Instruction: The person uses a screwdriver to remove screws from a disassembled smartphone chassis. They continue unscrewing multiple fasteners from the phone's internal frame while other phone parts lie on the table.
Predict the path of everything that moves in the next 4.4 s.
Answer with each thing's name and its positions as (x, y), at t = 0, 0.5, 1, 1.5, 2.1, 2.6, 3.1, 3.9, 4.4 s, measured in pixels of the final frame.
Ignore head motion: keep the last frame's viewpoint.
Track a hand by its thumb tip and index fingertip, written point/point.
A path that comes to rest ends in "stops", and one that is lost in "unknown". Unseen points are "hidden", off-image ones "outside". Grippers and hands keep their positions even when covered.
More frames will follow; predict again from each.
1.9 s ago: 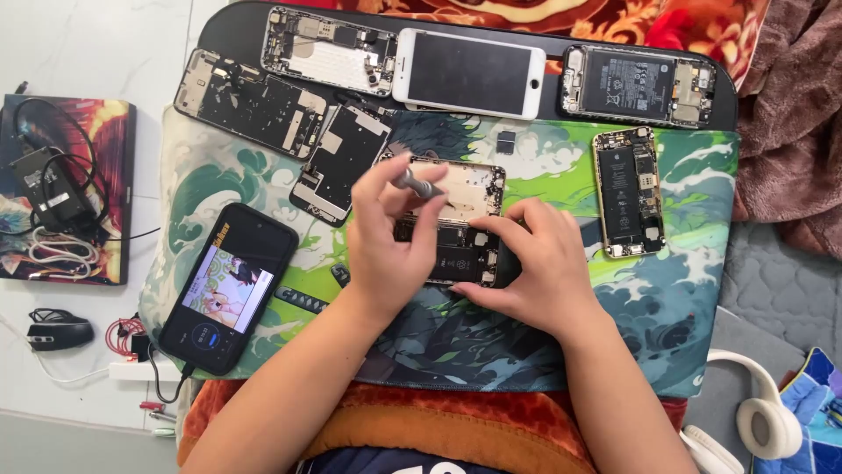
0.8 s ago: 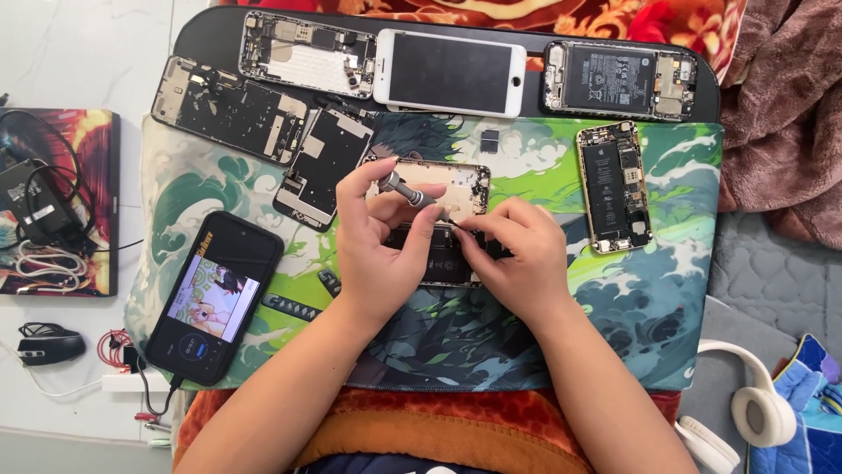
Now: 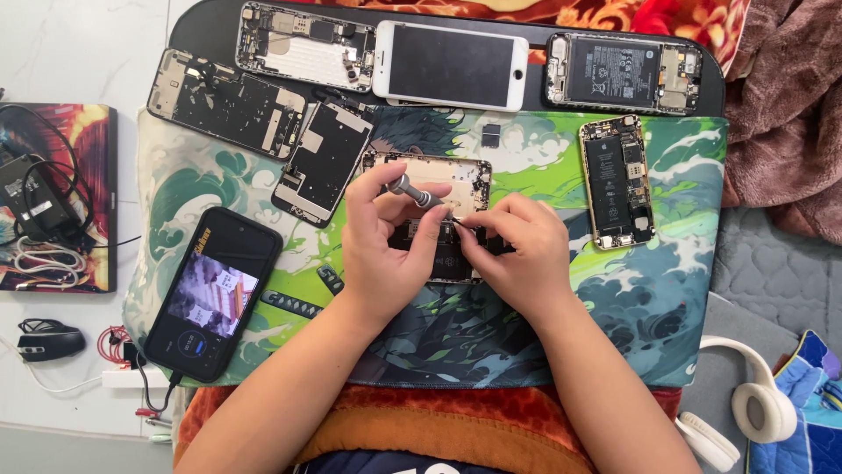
gray metal precision screwdriver: (417, 195) (417, 195) (420, 197) (425, 201) (424, 200) (430, 210) (472, 234) hidden hidden
left hand: (444, 207)/(402, 166) (442, 207)/(401, 166) (444, 208)/(405, 169) (447, 212)/(411, 172) (448, 210)/(410, 171) (460, 228)/(408, 181) (493, 242)/(476, 212) (497, 247)/(501, 223) (508, 247)/(534, 226)
right hand: (464, 224)/(463, 222) (463, 225)/(462, 221) (464, 224)/(463, 222) (466, 225)/(465, 224) (462, 230)/(466, 222) (463, 278)/(474, 216) (461, 270)/(479, 220) (474, 270)/(482, 215) (474, 261)/(489, 217)

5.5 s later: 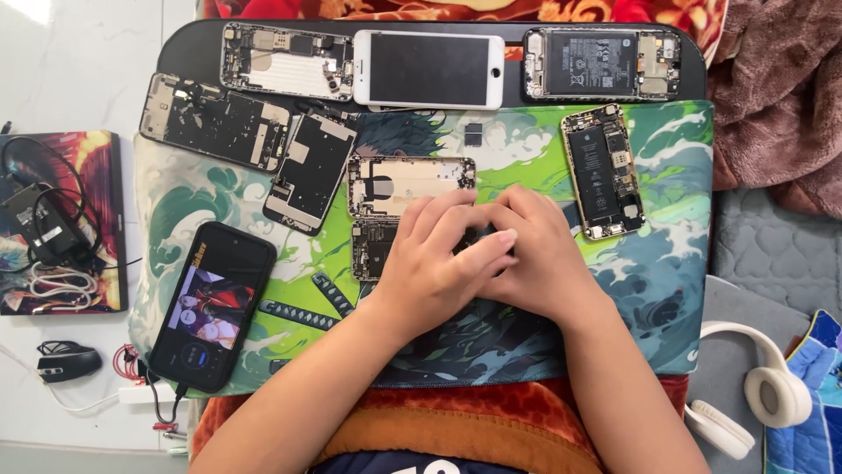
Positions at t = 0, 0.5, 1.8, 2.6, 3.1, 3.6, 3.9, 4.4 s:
gray metal precision screwdriver: hidden hidden (454, 238) (407, 183) (408, 193) stops
left hand: (507, 245)/(515, 230) (479, 239)/(511, 229) (459, 239)/(469, 227) (421, 194)/(391, 156) (437, 211)/(385, 160) stops
right hand: (466, 257)/(466, 218) (459, 266)/(467, 214) (455, 272)/(464, 217) (449, 278)/(457, 214) (459, 228)/(459, 224) stops

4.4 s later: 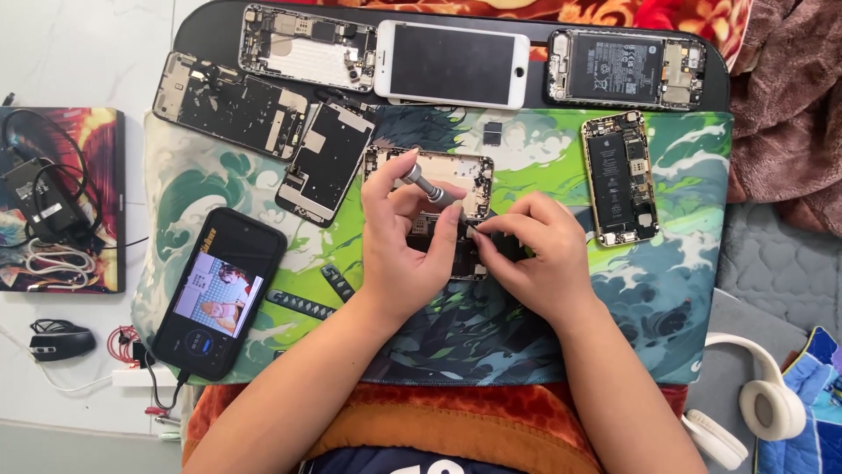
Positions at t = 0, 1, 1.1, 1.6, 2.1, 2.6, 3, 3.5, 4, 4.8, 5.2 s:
gray metal precision screwdriver: (430, 190) (438, 193) (438, 193) (466, 228) (483, 239) (484, 240) (491, 247) (461, 224) (431, 200) stops
left hand: (455, 206)/(411, 151) (459, 209)/(419, 161) (459, 209)/(419, 161) (488, 244)/(462, 206) (497, 250)/(491, 216) (497, 250)/(496, 216) (498, 256)/(501, 227) (499, 259)/(508, 233) (455, 218)/(413, 170) (461, 221)/(425, 177) (459, 219)/(420, 175)
right hand: (479, 231)/(480, 229) (480, 231)/(481, 229) (480, 231)/(481, 229) (468, 271)/(481, 209) (472, 264)/(481, 211) (484, 263)/(479, 211) (478, 266)/(479, 211) (472, 264)/(472, 210) (474, 245)/(477, 234) (476, 236)/(474, 235) (471, 241)/(473, 228)

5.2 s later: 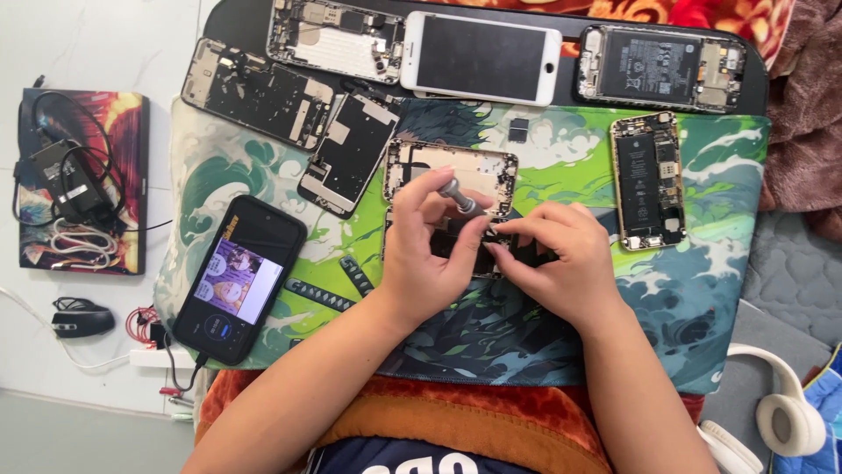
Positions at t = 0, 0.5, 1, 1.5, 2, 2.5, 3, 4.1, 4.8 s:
gray metal precision screwdriver: (462, 201) (459, 195) (462, 195) (483, 214) (496, 224) (500, 227) hidden hidden (517, 265)
left hand: (485, 218)/(449, 172) (481, 213)/(443, 163) (483, 213)/(445, 165) (500, 232)/(475, 187) (511, 241)/(498, 199) (513, 242)/(506, 202) (520, 260)/(546, 249) (508, 262)/(542, 256) (522, 267)/(555, 266)
right hand: (494, 241)/(498, 228) (500, 236)/(500, 230) (500, 235)/(500, 231) (489, 267)/(499, 209) (487, 269)/(500, 215) (489, 265)/(502, 217) (495, 261)/(495, 211) (493, 260)/(498, 220) (493, 264)/(499, 210)

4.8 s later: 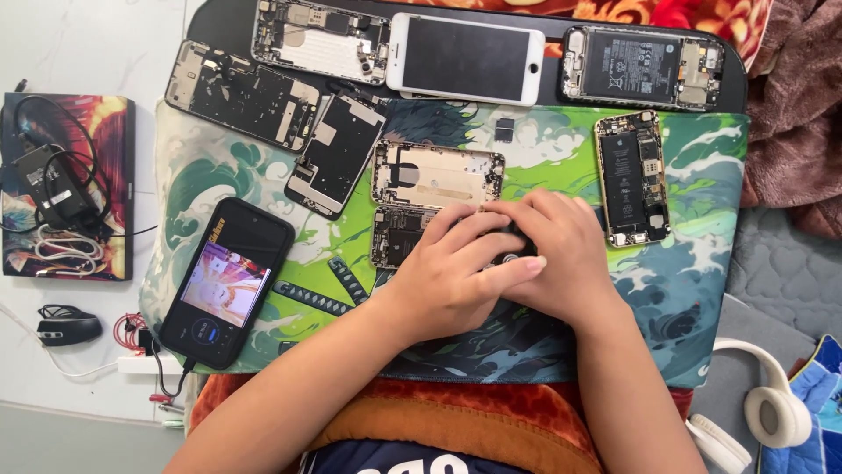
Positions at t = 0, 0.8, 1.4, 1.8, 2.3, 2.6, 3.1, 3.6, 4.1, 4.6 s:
gray metal precision screwdriver: (508, 261) (472, 217) (490, 229) (488, 233) (485, 238) (483, 241) (442, 178) (438, 184) (432, 187) (445, 195)
left hand: (512, 262)/(545, 260) (484, 231)/(464, 192) (502, 245)/(494, 203) (525, 263)/(535, 238) (517, 249)/(545, 247) (488, 248)/(498, 236) (453, 189)/(422, 148) (454, 195)/(422, 156) (455, 204)/(407, 151) (469, 214)/(423, 166)
right hand: (484, 260)/(489, 207) (482, 269)/(490, 209) (477, 266)/(491, 212) (491, 260)/(497, 217) (489, 261)/(499, 218) (481, 268)/(491, 212) (472, 271)/(480, 208) (472, 271)/(481, 208) (481, 239)/(481, 215) (487, 228)/(484, 227)

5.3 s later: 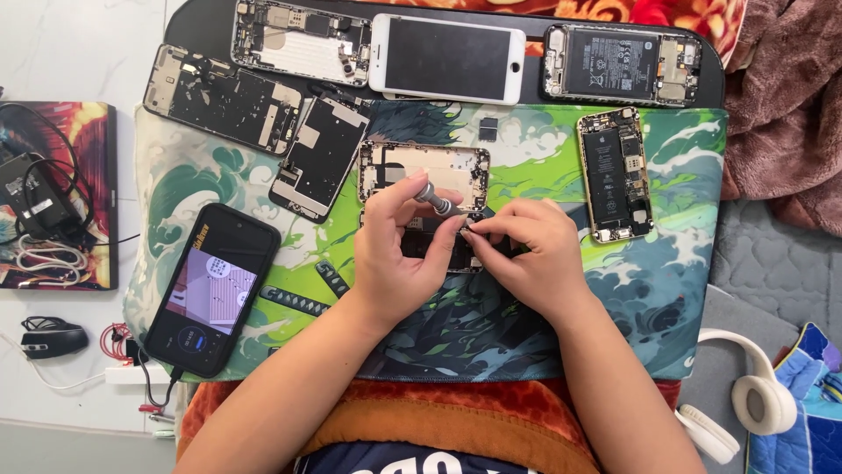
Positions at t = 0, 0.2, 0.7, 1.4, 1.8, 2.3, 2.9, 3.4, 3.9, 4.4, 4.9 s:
gray metal precision screwdriver: (438, 203) (432, 200) (447, 205) (453, 210) (457, 213) hidden hidden hidden hidden hidden hidden
left hand: (458, 215)/(422, 172) (454, 212)/(415, 170) (458, 219)/(434, 177) (463, 222)/(446, 183) (465, 226)/(450, 187) (485, 250)/(498, 228) (482, 244)/(493, 222) (500, 252)/(506, 229) (500, 237)/(499, 210) (483, 245)/(505, 230) (498, 244)/(503, 222)
right hand: (471, 230)/(470, 228) (472, 237)/(470, 219) (466, 268)/(469, 208) (463, 268)/(467, 208) (464, 269)/(468, 209) (463, 264)/(472, 214) (467, 265)/(469, 212) (468, 262)/(474, 216) (463, 258)/(477, 222) (461, 260)/(470, 212) (462, 260)/(470, 216)

